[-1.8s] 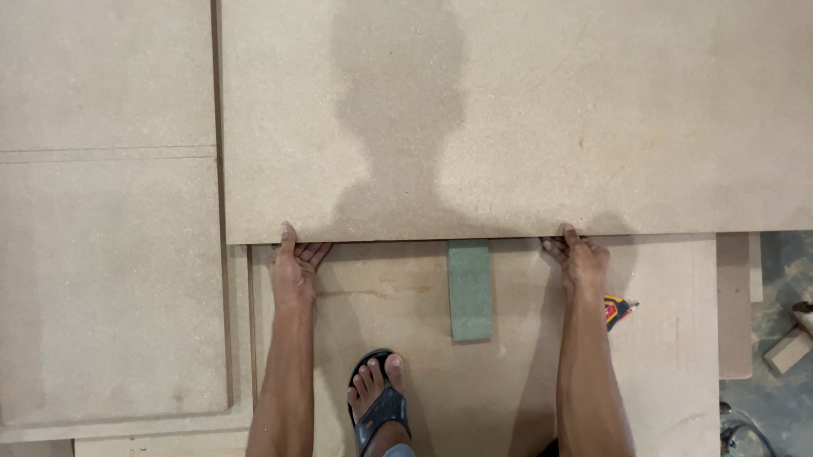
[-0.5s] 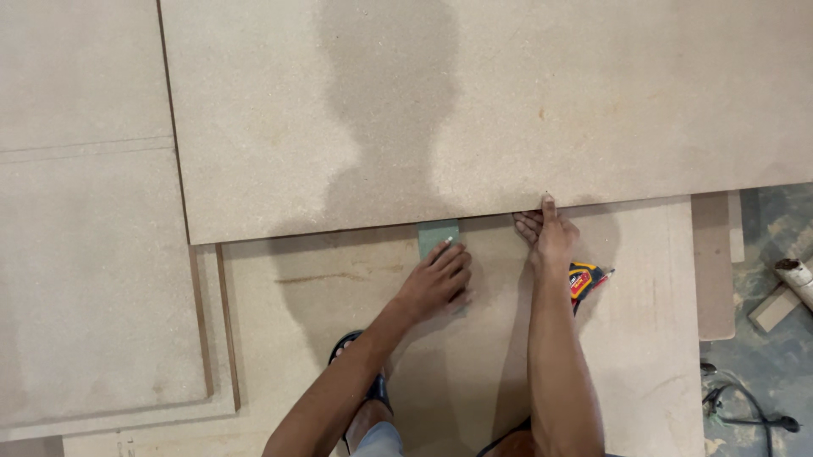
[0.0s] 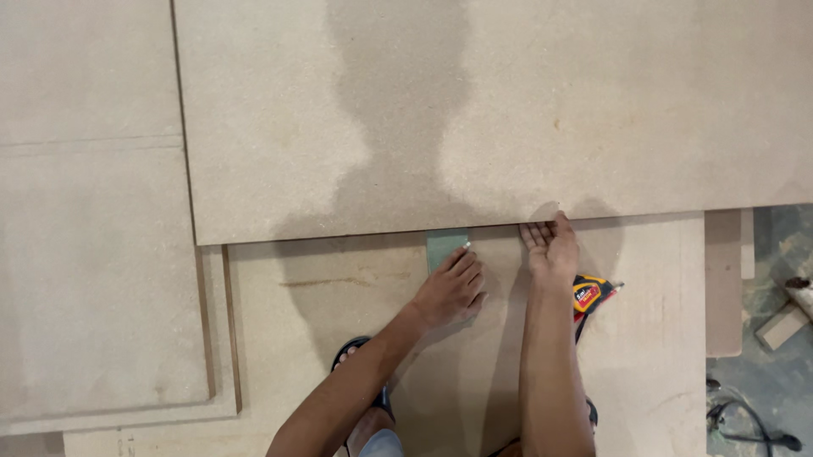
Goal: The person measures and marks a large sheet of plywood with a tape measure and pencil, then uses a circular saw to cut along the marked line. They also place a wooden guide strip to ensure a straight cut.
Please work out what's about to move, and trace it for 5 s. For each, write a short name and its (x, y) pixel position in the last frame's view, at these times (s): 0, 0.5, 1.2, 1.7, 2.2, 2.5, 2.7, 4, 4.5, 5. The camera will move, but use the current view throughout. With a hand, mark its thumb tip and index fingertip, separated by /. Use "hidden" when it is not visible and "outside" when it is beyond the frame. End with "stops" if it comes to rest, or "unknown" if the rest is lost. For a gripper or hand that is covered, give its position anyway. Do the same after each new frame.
large plywood sheet: (521, 95) (509, 98) (507, 102) (488, 123) (508, 98) (507, 101) (504, 98) (447, 142) (476, 126) (485, 109)
green rectangular block: (447, 260) (443, 269) (431, 273) (431, 282) (435, 275) (436, 272) (437, 270) (427, 276) (427, 276) (423, 264)
left hand: (484, 294)/(476, 275) (479, 278)/(468, 269) (463, 279)/(453, 274) (431, 269)/(425, 265) (244, 214)/(253, 209) (242, 216)/(251, 209) (239, 214)/(245, 209) (265, 227)/(276, 225) (260, 223)/(271, 222) (257, 218)/(262, 226)
right hand: (560, 213)/(547, 211) (575, 217)/(540, 215) (585, 222)/(543, 216) (569, 224)/(542, 220) (428, 259)/(468, 231) (414, 268)/(461, 231) (415, 271)/(460, 233) (522, 220)/(507, 225) (518, 205)/(509, 213) (402, 258)/(443, 227)

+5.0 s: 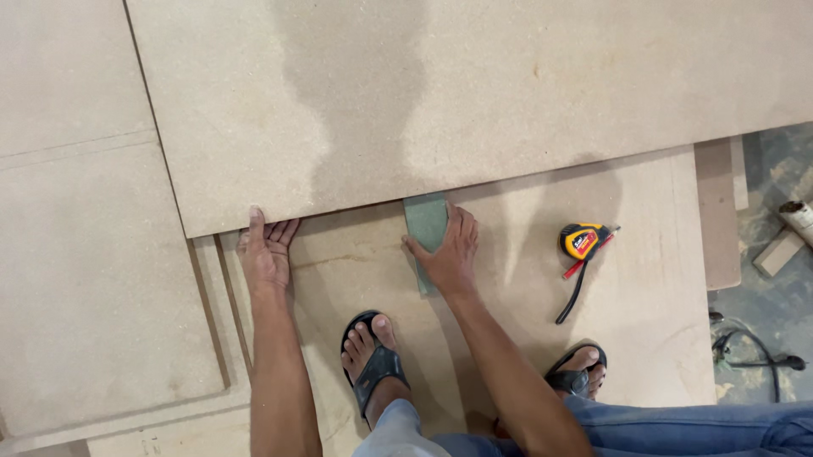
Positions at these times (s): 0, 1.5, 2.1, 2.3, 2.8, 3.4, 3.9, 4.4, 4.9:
large plywood sheet: (483, 74) (413, 61) stops
green rectangular block: (429, 241) (442, 280) stops
long wooden guide strip: (718, 213) (718, 213) (718, 213) (718, 213) (718, 213) (718, 213) (717, 229) (800, 217) outside
left hand: (256, 211)/(262, 218) (384, 218)/(417, 199) (463, 234)/(470, 210) (483, 244)/(488, 219) (581, 229)/(589, 215) (682, 301)/(698, 288) (702, 304)/(717, 272) (694, 294)/(706, 264) (681, 311)/(696, 281)
right hand: (408, 238)/(448, 202) (370, 241)/(372, 210) (485, 215)/(476, 195) (496, 219)/(482, 205) (658, 217)/(665, 203) (695, 336)/(692, 338) (695, 282)/(756, 259) (758, 325)/outside outside

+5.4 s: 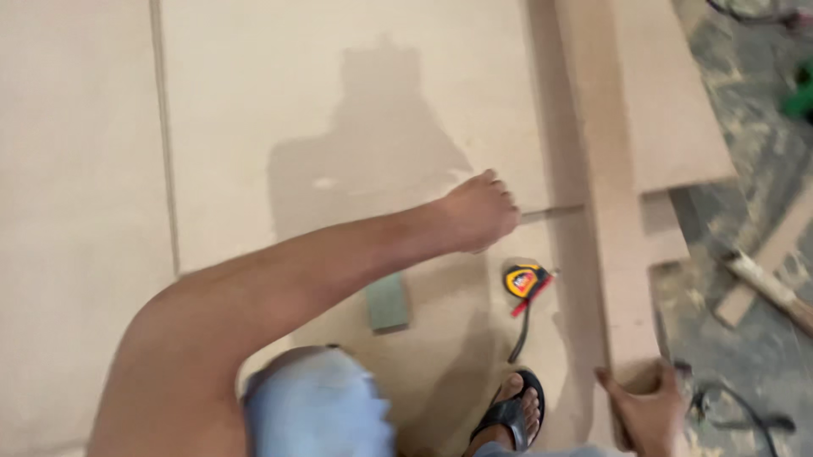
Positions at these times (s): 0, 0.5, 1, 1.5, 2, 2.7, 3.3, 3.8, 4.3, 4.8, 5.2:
long wooden guide strip: (610, 178) (413, 146) (358, 163) (362, 171) (362, 180) (365, 199) (366, 211) (365, 213) (362, 213) (345, 200) (345, 200)
red pencil: (533, 293) (533, 293) (533, 293) (533, 293) (533, 293) (533, 293) (533, 293) (533, 293) (533, 293) (499, 283) (470, 264)
left hand: (488, 229)/(492, 223) (379, 274)/(377, 251) (364, 266)/(355, 240) (357, 259)/(347, 232) (355, 256)/(346, 228) (352, 262)/(343, 241) (349, 269)/(345, 250) (349, 269)/(345, 250) (348, 269)/(343, 249) (321, 271)/(320, 258) (291, 311)/(293, 297)
right hand: (603, 373)/(660, 364) (443, 288)/(488, 259) (395, 282)/(406, 256) (390, 271)/(397, 246) (388, 271)/(393, 244) (392, 274)/(395, 251) (390, 274)/(391, 247) (391, 275)/(392, 246) (390, 273)/(389, 245) (496, 294)/(501, 278) (447, 262)/(444, 249)

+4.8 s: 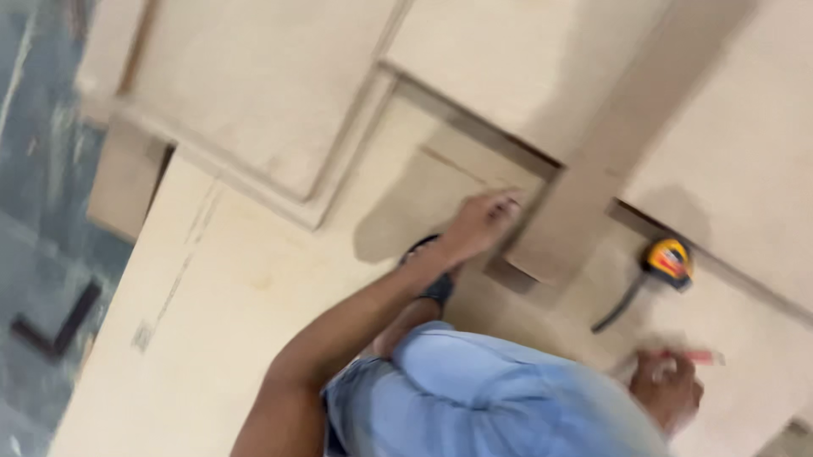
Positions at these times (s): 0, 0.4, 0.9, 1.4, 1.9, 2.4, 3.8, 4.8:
red pencil: (680, 355) (669, 317) (656, 267) (298, 270) (57, 271) (106, 290) (138, 356) hidden
small wooden stick: hidden (14, 340) (14, 340) (14, 340) (14, 340) (34, 307) (230, 225) (654, 114)
left hand: (514, 209)/(518, 192) (457, 224)/(464, 210) (457, 221)/(466, 203) (125, 330)/(93, 339) (102, 342)/(76, 358) (136, 341)/(116, 354) (139, 396)/(128, 406) (602, 165)/(622, 133)
right hand: (668, 363)/(688, 353) (647, 297)/(655, 281) (627, 266)/(624, 250) (367, 138)/(351, 128) (61, 260)/(37, 276) (97, 285)/(82, 293) (225, 230)/(233, 215) (659, 117)/(673, 108)

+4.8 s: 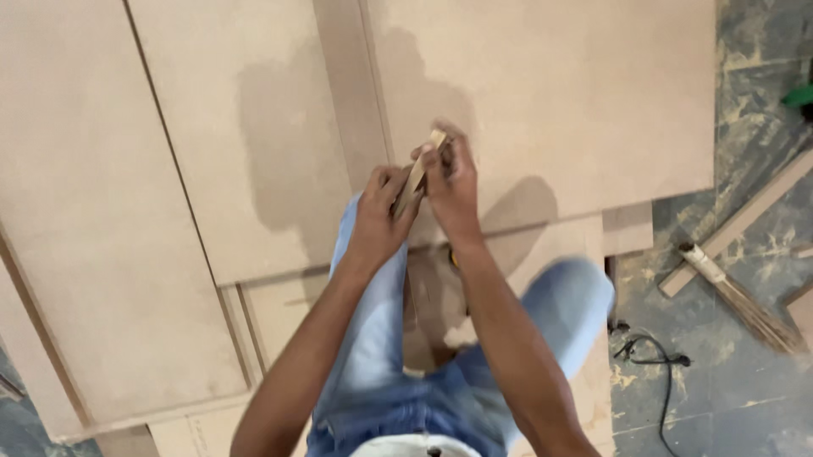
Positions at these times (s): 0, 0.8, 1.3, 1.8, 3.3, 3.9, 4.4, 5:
small wooden stick: (419, 171) (435, 53) outside outside outside outside outside outside
left hand: (416, 196)/(414, 171) outside outside outside outside outside outside outside
right hand: (427, 153)/(433, 128) (436, 52)/(443, 34) outside outside outside outside outside outside

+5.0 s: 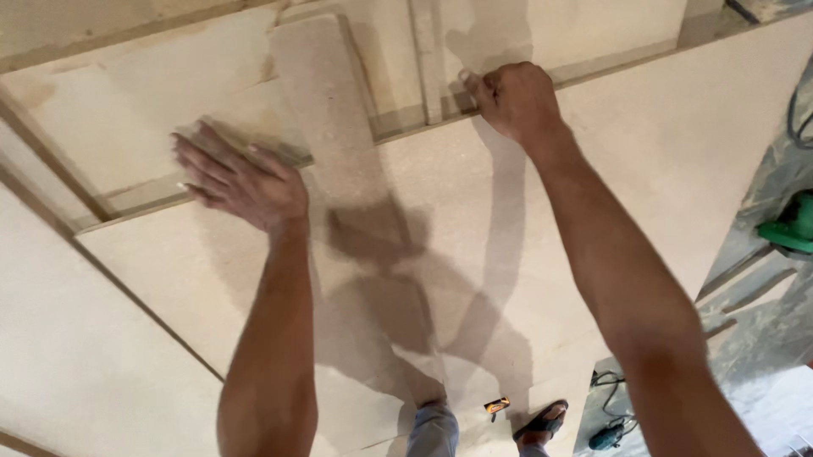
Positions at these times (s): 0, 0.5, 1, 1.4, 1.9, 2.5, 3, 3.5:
small wooden stick: (427, 61) (427, 61) (427, 61) (427, 61) (427, 61) (434, 68) (437, 51) (414, 30)
left hand: (245, 147)/(191, 131) (248, 145)/(197, 123) (252, 145)/(206, 122) (256, 146)/(209, 123) (263, 140)/(217, 117) (255, 140)/(205, 119) (256, 142)/(206, 121) outside
right hand: (456, 85)/(486, 115) (429, 93)/(484, 123) (439, 105)/(482, 122) (448, 112)/(491, 133) (459, 103)/(495, 115) (428, 71)/(443, 45) (448, 99)/(476, 110) (424, 66)/(456, 78)

